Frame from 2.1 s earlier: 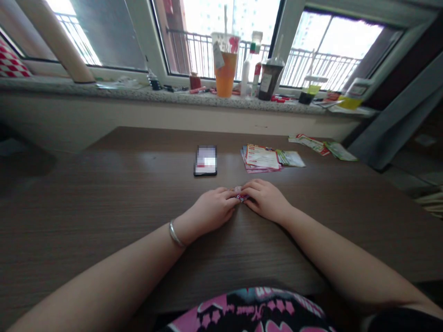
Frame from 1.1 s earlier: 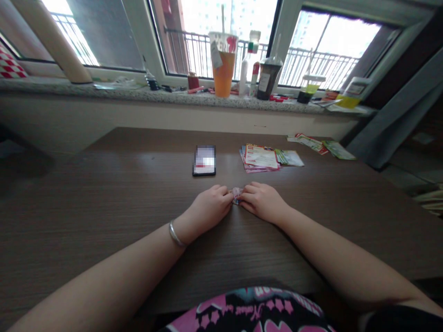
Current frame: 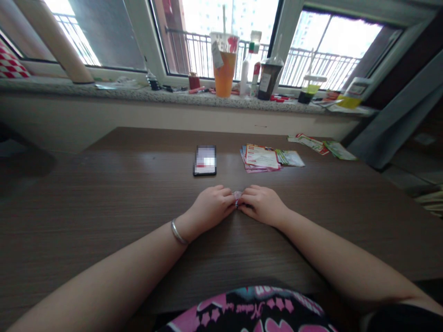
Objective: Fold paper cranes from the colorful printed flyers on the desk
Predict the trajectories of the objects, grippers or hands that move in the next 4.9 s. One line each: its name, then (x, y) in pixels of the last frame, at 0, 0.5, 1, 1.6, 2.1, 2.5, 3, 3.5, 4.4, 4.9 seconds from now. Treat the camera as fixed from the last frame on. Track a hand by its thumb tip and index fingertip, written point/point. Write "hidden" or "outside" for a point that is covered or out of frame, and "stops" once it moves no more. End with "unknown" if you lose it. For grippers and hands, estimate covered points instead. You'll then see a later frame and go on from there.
right hand: (240, 207)/(240, 204) (240, 205)/(241, 205) (242, 205)/(247, 206) (241, 203)/(249, 206) (241, 201)/(249, 205) (240, 201)/(247, 205) (242, 202)/(248, 205) (244, 199)/(247, 200) (250, 202)/(251, 206) (249, 202)/(248, 205)

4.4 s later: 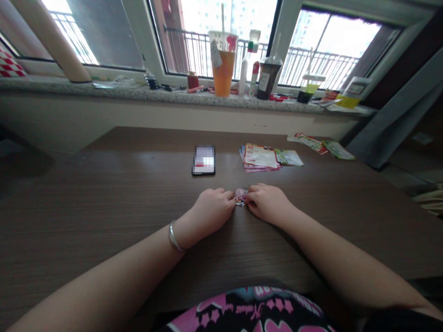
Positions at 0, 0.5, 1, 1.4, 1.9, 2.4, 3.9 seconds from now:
right hand: (249, 202)/(250, 205) (248, 202)/(247, 205) (249, 202)/(248, 203) (249, 203)/(248, 205) (250, 206)/(248, 207) (248, 203)/(251, 207) (247, 200)/(242, 200)

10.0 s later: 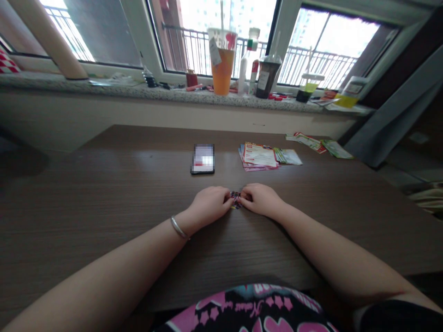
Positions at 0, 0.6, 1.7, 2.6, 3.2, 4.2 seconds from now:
left hand: (234, 199)/(226, 204) (234, 199)/(227, 203) (230, 204)/(234, 205) (232, 206)/(235, 206) (229, 207)/(233, 208) (228, 209)/(228, 210)
right hand: (238, 200)/(245, 203) (238, 200)/(244, 203) (244, 201)/(242, 201) (245, 207)/(249, 209) stops

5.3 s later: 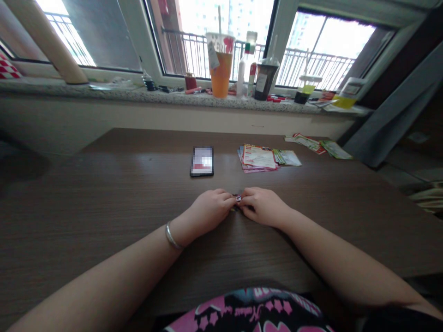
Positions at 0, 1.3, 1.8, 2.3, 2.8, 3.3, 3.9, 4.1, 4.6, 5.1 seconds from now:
left hand: (229, 207)/(235, 206) (231, 207)/(235, 205) (233, 210)/(233, 206) (231, 208)/(230, 204) (231, 204)/(231, 203) (236, 204)/(232, 202) (237, 209)/(236, 197) (235, 206)/(236, 199) (233, 207)/(235, 201) (234, 206)/(237, 202)
right hand: (242, 207)/(240, 208) (240, 207)/(241, 205) (239, 206)/(242, 205) (240, 205)/(240, 204) (239, 204)/(239, 204) (239, 202)/(237, 199) (237, 204)/(237, 200) (238, 204)/(238, 201) (237, 205)/(239, 202) (239, 200)/(239, 196)

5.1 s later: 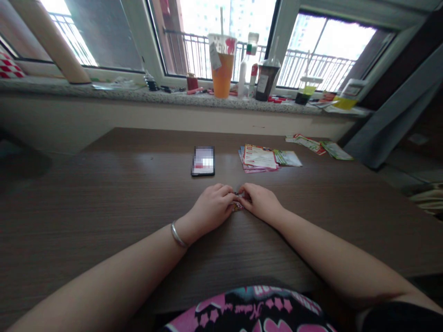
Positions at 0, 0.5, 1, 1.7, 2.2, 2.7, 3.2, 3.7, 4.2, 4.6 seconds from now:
left hand: (235, 205)/(237, 202) (234, 206)/(232, 205) (232, 206)/(229, 204) (233, 208)/(230, 207) stops
right hand: (239, 199)/(240, 195) (241, 199)/(241, 197) (239, 208)/(240, 203) (241, 209)/(240, 206) (240, 211)/(240, 208) (241, 207)/(239, 210) (239, 208)/(239, 210) (239, 208)/(238, 209) (239, 209)/(240, 212) (238, 206)/(245, 209)

